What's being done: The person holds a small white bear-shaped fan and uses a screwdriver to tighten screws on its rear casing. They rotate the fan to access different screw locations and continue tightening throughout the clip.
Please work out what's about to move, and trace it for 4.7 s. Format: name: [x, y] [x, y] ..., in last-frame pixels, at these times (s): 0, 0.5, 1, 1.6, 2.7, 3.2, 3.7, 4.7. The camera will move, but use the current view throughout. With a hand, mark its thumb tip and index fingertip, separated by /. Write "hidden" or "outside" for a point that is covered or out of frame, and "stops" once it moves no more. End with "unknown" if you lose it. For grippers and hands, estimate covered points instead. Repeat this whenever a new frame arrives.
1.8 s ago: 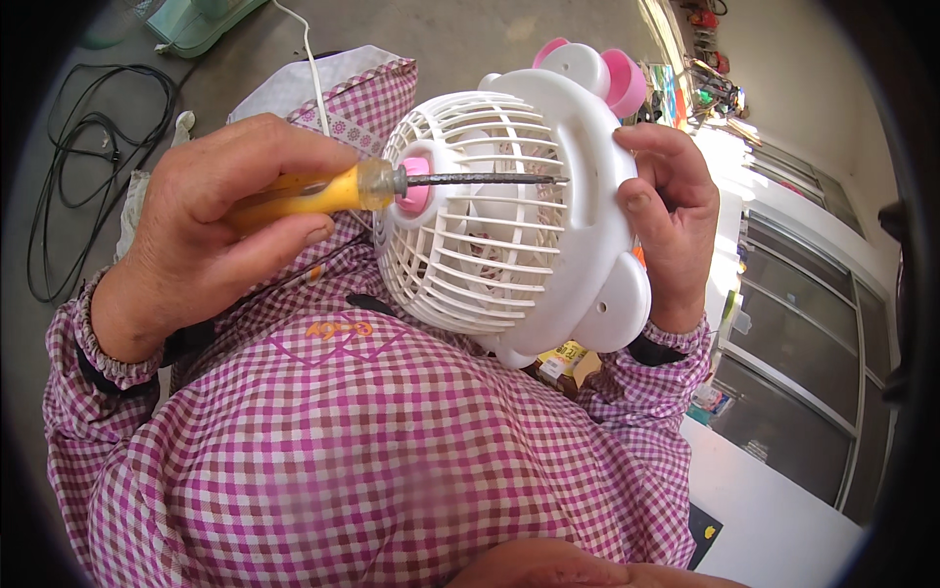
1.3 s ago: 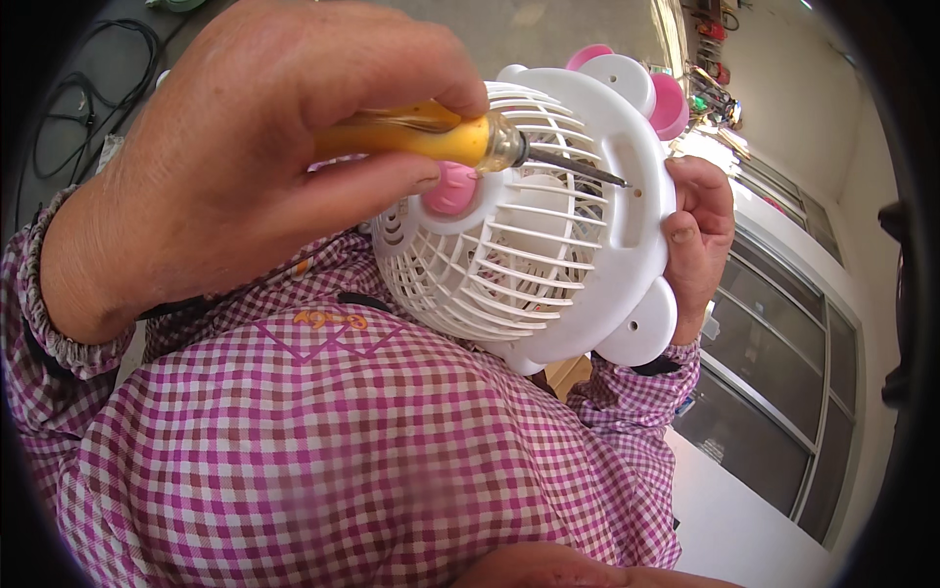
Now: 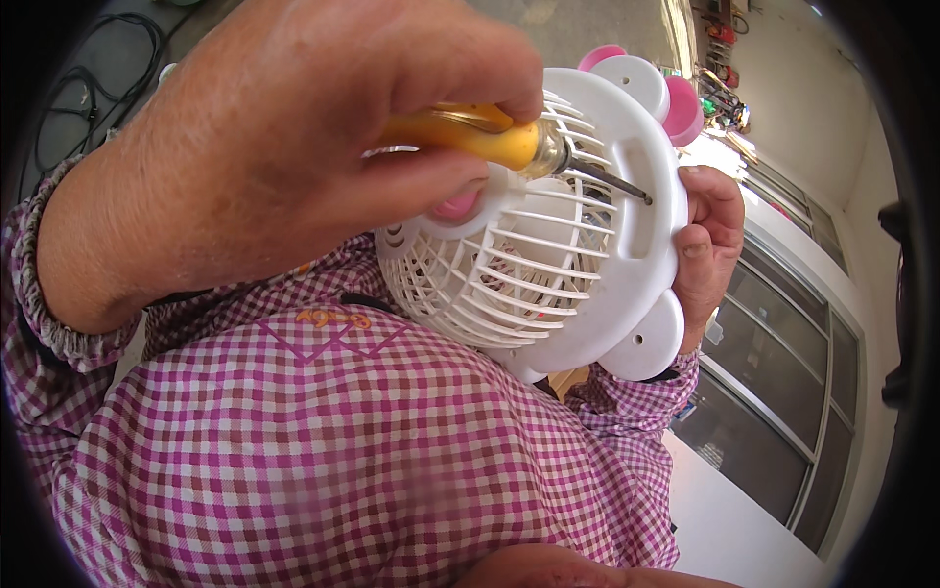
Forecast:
white bear-shaped fan: [543, 220] [560, 250] [566, 257] [559, 211] [648, 240] [775, 301] [755, 295] [743, 286]
yellow-handled screwdriver: [536, 148] [604, 159] [634, 152] [649, 114] [670, 153] [822, 172] [810, 147] [802, 146]
left hand: [439, 164]/[507, 113] [466, 145]/[536, 103] [499, 143]/[593, 97] [554, 112]/[602, 49] [648, 133]/[665, 88] [800, 89]/[862, 137] unknown
right hand: [689, 235]/[677, 165] [684, 208]/[673, 152] [647, 182]/[649, 159] [712, 142]/[703, 120] [747, 193]/[742, 173] [820, 224]/[817, 196] [799, 221]/[797, 206] [793, 217]/[794, 205]

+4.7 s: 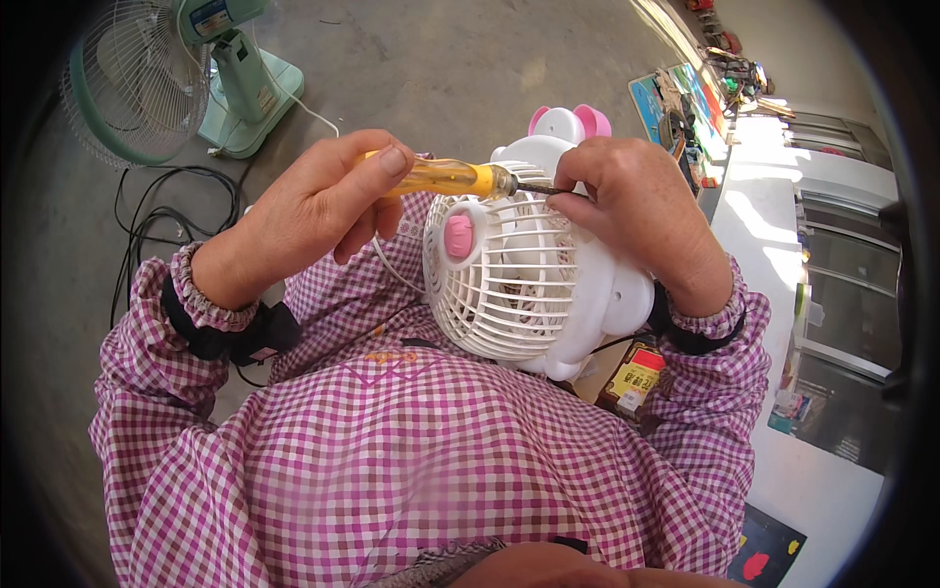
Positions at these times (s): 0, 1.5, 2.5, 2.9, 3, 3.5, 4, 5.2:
white bear-shaped fan: [532, 265] [473, 258] [472, 252] [484, 261] [487, 259] [490, 255] [492, 263] [507, 276]
yellow-handled screwdriver: [482, 179] [430, 217] [434, 205] [458, 204] [452, 205] [454, 203] [461, 229] [486, 241]
left hand: [411, 176]/[426, 172] [393, 236]/[415, 203] [393, 226]/[409, 201] [400, 219]/[420, 188] [410, 212]/[423, 177] [407, 223]/[416, 196] [436, 234]/[445, 207] [430, 260]/[448, 240]
right hand: [567, 199]/[572, 189] [521, 200]/[522, 187] [516, 196]/[517, 181] [517, 214]/[508, 199] [520, 213]/[513, 199] [537, 191]/[545, 190] [535, 252]/[542, 207] [533, 252]/[539, 216]

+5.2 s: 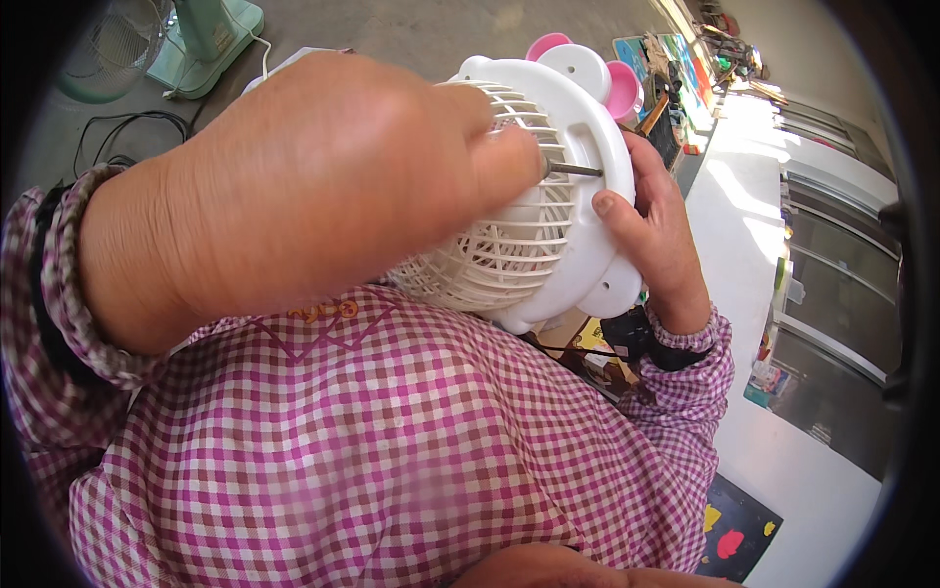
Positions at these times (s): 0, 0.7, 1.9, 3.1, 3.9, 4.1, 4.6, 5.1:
white bear-shaped fan: [536, 220] [529, 218] [511, 198] [511, 200] [561, 210] [527, 223] [482, 221] [505, 203]
yellow-handled screwdriver: [555, 166] [521, 165] [518, 132] [499, 162] outside [442, 6] [453, 38] [377, 20]
left hand: [423, 183]/[472, 147] [467, 162]/[522, 103] [510, 120]/[513, 105] [453, 185]/[466, 143] [414, 39]/[389, 47] [450, 62]/[451, 63] [450, 89]/[440, 84] [404, 50]/[384, 72]
right hand: [597, 195]/[600, 138] [599, 198]/[600, 137] [601, 198]/[605, 138] [592, 196]/[594, 141] [681, 273]/[673, 191] [675, 319]/[667, 205] [637, 273]/[607, 206] [633, 234]/[608, 187]

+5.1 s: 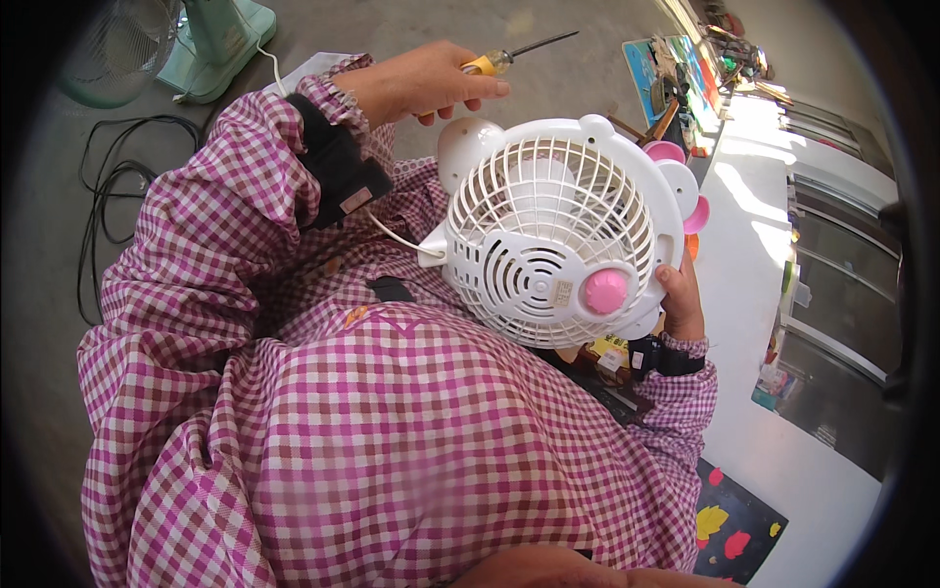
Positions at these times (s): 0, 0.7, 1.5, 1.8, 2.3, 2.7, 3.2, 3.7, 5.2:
white bear-shaped fan: [561, 232] [574, 207] [611, 203] [666, 181] [662, 206] [661, 205] [675, 219] [673, 199] [749, 226]
yellow-handled screwdriver: [498, 62] [524, 52] [564, 61] [568, 24] [515, 153] [535, 155] [636, 119] [591, 92] [746, 266]
left hand: [518, 93]/[490, 106] [531, 79]/[513, 76] [573, 84]/[559, 82] [578, 44]/[580, 53] [540, 142]/[530, 160] [547, 157]/[534, 166] [640, 173]/[620, 124] [607, 137]/[580, 109] [712, 279]/[768, 253]
right hand: [662, 266]/[641, 230] [682, 227]/[650, 199] [592, 305]/[587, 277] [687, 261]/[671, 235] [723, 227]/[686, 220] [703, 220]/[668, 219] [702, 244]/[662, 243] [671, 264]/[661, 230] [794, 281]/[766, 232]

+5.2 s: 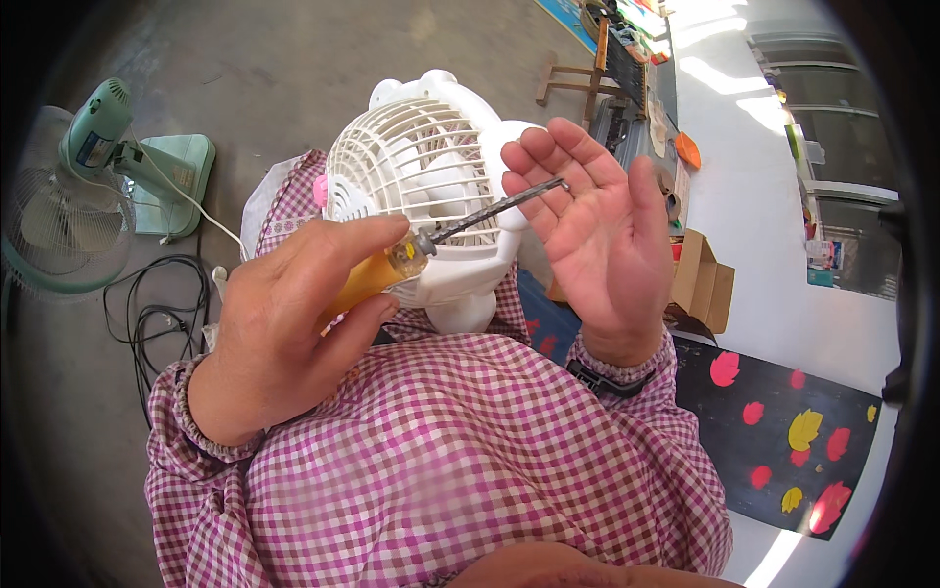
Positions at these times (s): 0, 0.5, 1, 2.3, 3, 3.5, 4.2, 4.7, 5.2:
yellow-handled screwdriver: [419, 247] [503, 212] [413, 138] [364, 279] [354, 279] [353, 284] [353, 282] [341, 285] [364, 278]
small metal screw: [567, 187] hidden hidden [553, 202] [528, 204] [526, 208] [524, 207] [492, 227] [523, 229]
left hand: [383, 294]/[405, 220] [454, 229]/[409, 206] [460, 220]/[442, 197] [325, 333]/[329, 262] [320, 332]/[319, 262] [315, 337]/[318, 267] [317, 331]/[317, 265] [303, 332]/[302, 267] [321, 330]/[328, 280]
right hand: [654, 151]/[550, 125] [605, 117]/[394, 117] [492, 216]/[452, 184] [550, 207]/[569, 181] [537, 209]/[556, 183] [530, 210]/[547, 182] [526, 212]/[542, 185] [485, 241]/[484, 217] [484, 253]/[482, 209]

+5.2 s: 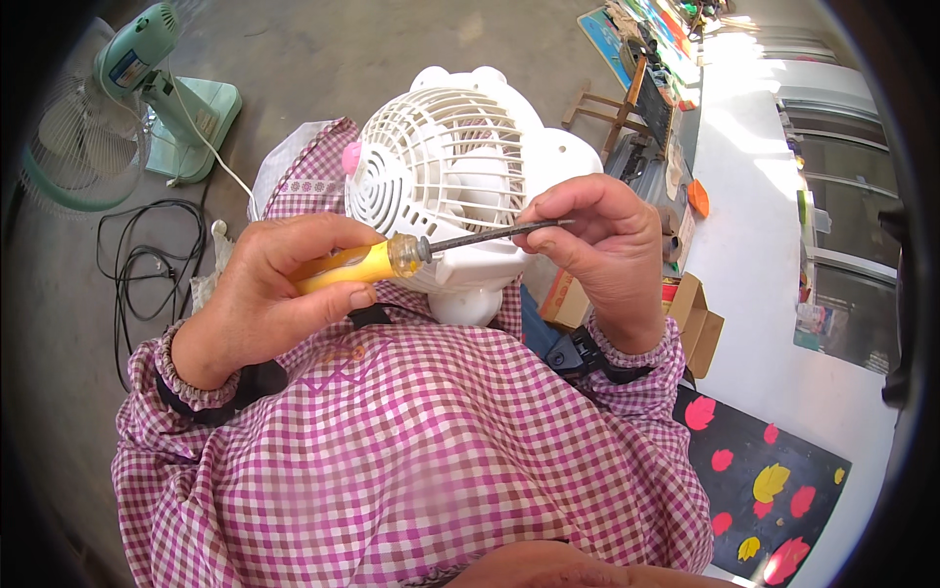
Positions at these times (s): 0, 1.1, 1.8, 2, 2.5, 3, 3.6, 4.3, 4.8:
white bear-shaped fan: [460, 184] [449, 199] [433, 203] [461, 209] [451, 203] [418, 207] [422, 191] [434, 181] [432, 183]
yellow-handled screwdriver: [416, 251] [394, 229] [358, 257] [362, 247] [358, 250] [373, 253] [366, 241] [378, 220] [381, 202]
small metal screw: [568, 222] [499, 203] [384, 246] [378, 241] [377, 239] [415, 232] [455, 201] hidden hidden
left hand: [366, 297]/[377, 250] [337, 270]/[350, 221] [330, 278]/[339, 247] [331, 270]/[337, 245] [330, 276]/[335, 246] [328, 288]/[336, 252] [319, 283]/[327, 243] [333, 263]/[336, 221] [320, 242]/[336, 198]
right hand: [532, 239]/[538, 200] [500, 240]/[543, 163] [453, 254]/[498, 186] [455, 246]/[494, 185] [457, 250]/[495, 188] [449, 249]/[498, 178] [462, 235]/[501, 153] [474, 227]/[510, 137] [468, 227]/[498, 134]

